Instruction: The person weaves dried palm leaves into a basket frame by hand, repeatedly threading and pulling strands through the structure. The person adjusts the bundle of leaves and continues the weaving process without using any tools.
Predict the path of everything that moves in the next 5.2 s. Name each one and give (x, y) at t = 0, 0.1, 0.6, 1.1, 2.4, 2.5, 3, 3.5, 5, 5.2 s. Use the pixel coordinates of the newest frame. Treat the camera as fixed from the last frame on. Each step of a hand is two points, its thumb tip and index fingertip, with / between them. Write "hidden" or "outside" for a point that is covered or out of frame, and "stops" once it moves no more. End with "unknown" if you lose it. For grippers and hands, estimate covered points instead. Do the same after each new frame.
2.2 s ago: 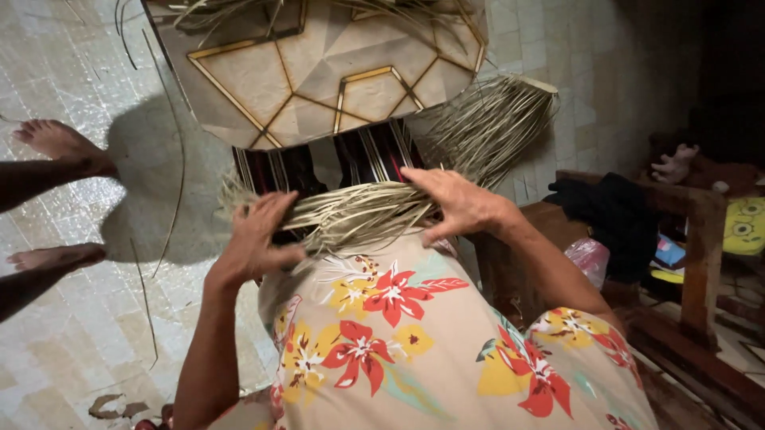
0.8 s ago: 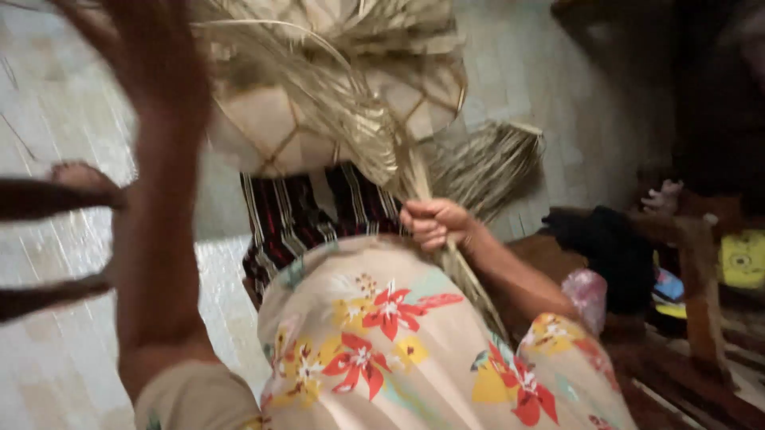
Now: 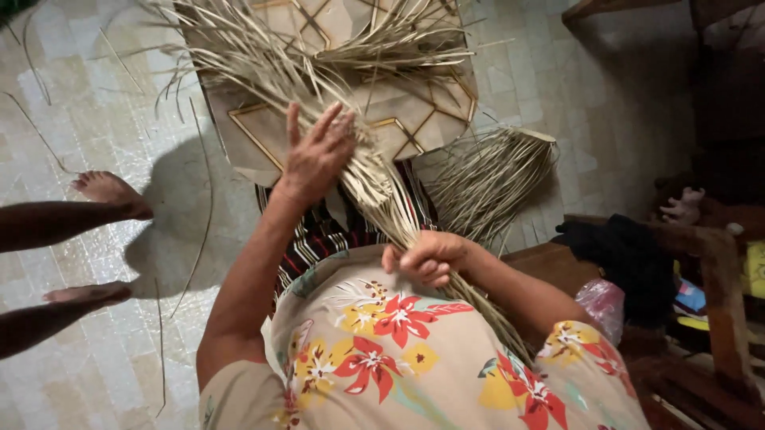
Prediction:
partly woven palm leaf basket: (368, 177) (358, 177) (354, 187) (374, 219) (340, 159) (333, 157) (317, 184) (312, 193) (328, 179) (324, 182)
left hand: (355, 141)/(357, 138) (328, 135)/(326, 136) (221, 234)/(202, 207) (310, 233)/(340, 187) (311, 152)/(312, 158) (304, 147)/(305, 156) (310, 150)/(308, 157) (303, 204)/(294, 202) (313, 206)/(316, 204) (309, 207)/(313, 204)
right hand: (402, 263)/(387, 270) (406, 263)/(396, 242) (468, 176)/(484, 186) (455, 209)/(458, 219) (435, 251)/(419, 239) (443, 269)/(427, 260) (306, 171)/(303, 165) (311, 182)/(316, 181) (333, 213)/(337, 210) (381, 216)/(383, 215)

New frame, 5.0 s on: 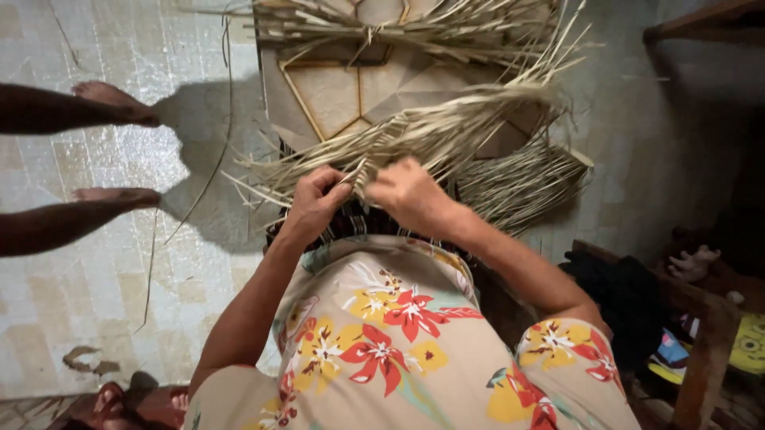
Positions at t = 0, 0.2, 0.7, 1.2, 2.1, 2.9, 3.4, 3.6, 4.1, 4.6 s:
partly woven palm leaf basket: (373, 161) (366, 162) (382, 173) (394, 172) (385, 211) (371, 214) (367, 220) (370, 223) (378, 220) (382, 192)
left hand: (350, 186)/(353, 184) (345, 185)/(349, 183) (349, 203)/(353, 205) (399, 166)/(385, 154) (356, 197)/(360, 190) (357, 218)/(350, 208) (369, 230)/(352, 212) (368, 221)/(348, 222) (385, 23)/(379, 44) (347, 87)/(328, 106)
right hand: (370, 199)/(374, 196) (416, 212)/(418, 211) (404, 181)/(403, 155) (409, 165)/(408, 165) (442, 249)/(438, 224) (380, 227)/(373, 201) (376, 234)/(369, 202) (379, 236)/(365, 203) (388, 221)/(380, 212) (398, 198)/(387, 179)

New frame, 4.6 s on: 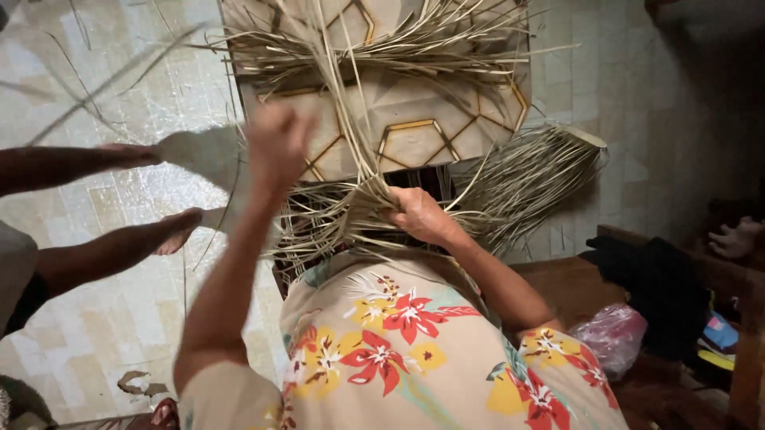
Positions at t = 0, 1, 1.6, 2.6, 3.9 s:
left hand: (318, 116)/(303, 135) (372, 179)/(364, 193) (375, 185)/(370, 195) (375, 186)/(372, 189) (368, 196)/(363, 197)
right hand: (383, 213)/(373, 195) (386, 227)/(382, 205) (376, 183)/(373, 181) (386, 206)/(386, 207) (377, 207)/(380, 208)

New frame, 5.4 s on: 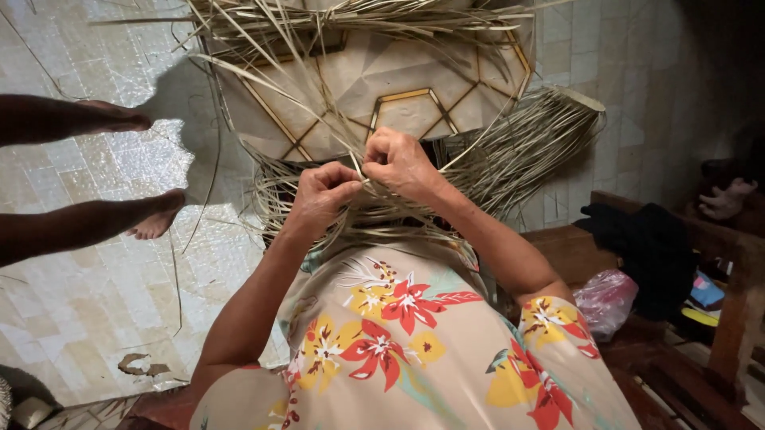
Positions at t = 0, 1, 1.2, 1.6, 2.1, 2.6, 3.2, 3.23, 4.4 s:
left hand: (366, 187)/(365, 183) (354, 177)/(356, 175) (358, 176)/(358, 177) (357, 175)/(350, 181) (354, 173)/(349, 179) (353, 182)/(351, 186) (361, 189)/(359, 188) stops
right hand: (363, 169)/(370, 167) (363, 219)/(370, 218) (358, 222)/(366, 221) (366, 183)/(365, 176) (365, 176)/(358, 173) (371, 189)/(370, 191) (370, 207)/(365, 207) (370, 205)/(364, 204) (355, 167)/(349, 159)

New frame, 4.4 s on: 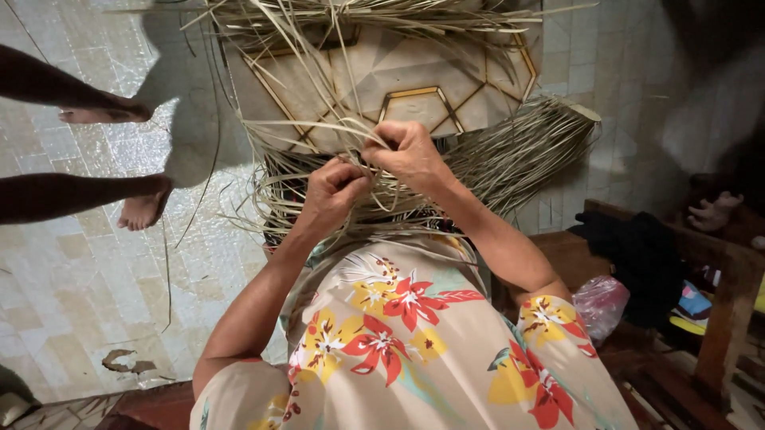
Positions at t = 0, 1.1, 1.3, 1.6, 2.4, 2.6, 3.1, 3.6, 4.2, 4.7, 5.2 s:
left hand: (372, 179)/(368, 183) (375, 179)/(366, 184) (373, 181)/(362, 186) (377, 179)/(369, 183) (379, 185)/(371, 192) (381, 188)/(368, 200) (383, 186)/(373, 195) (377, 175)/(374, 185) (389, 183)/(381, 193) (388, 184)/(378, 192) (386, 184)/(378, 188)
right hand: (365, 158)/(360, 150) (377, 188)/(377, 182) (378, 197)/(376, 190) (379, 211)/(377, 205) (391, 173)/(374, 163) (431, 113)/(455, 108) (429, 197)/(416, 186) (488, 205)/(491, 206) (390, 205)/(391, 197) (384, 215)/(384, 214) (375, 201)/(381, 208)

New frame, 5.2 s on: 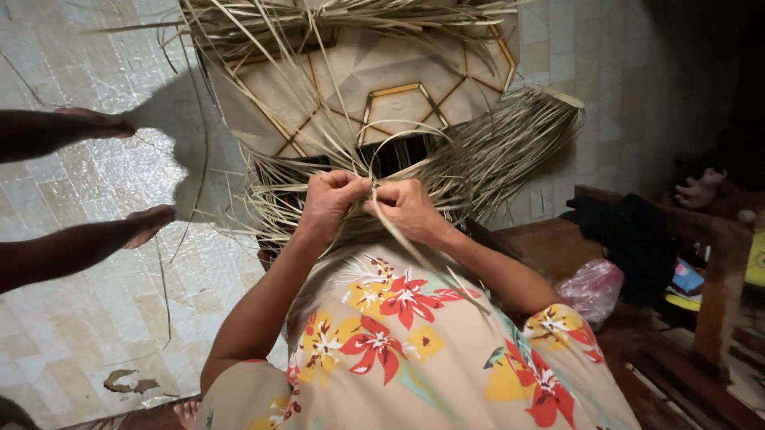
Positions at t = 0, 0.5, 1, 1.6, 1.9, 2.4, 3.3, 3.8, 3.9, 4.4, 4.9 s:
left hand: (374, 184)/(366, 188) (407, 218)/(424, 201) (358, 193)/(355, 191) (357, 195)/(357, 192) (358, 197)/(356, 190) (359, 192)/(360, 193) (363, 189)/(361, 186) (366, 193)/(362, 187) (368, 193)/(364, 187) (367, 195)/(361, 195) (362, 188)/(356, 192)
right hand: (364, 201)/(371, 208) (357, 210)/(364, 216) (358, 205)/(361, 209) (365, 206)/(364, 202) (365, 179)/(358, 178) (360, 213)/(363, 210) (374, 222)/(381, 223) (370, 210)/(373, 208) (374, 216)/(368, 211) (376, 185)/(354, 169) (355, 178)/(355, 167)

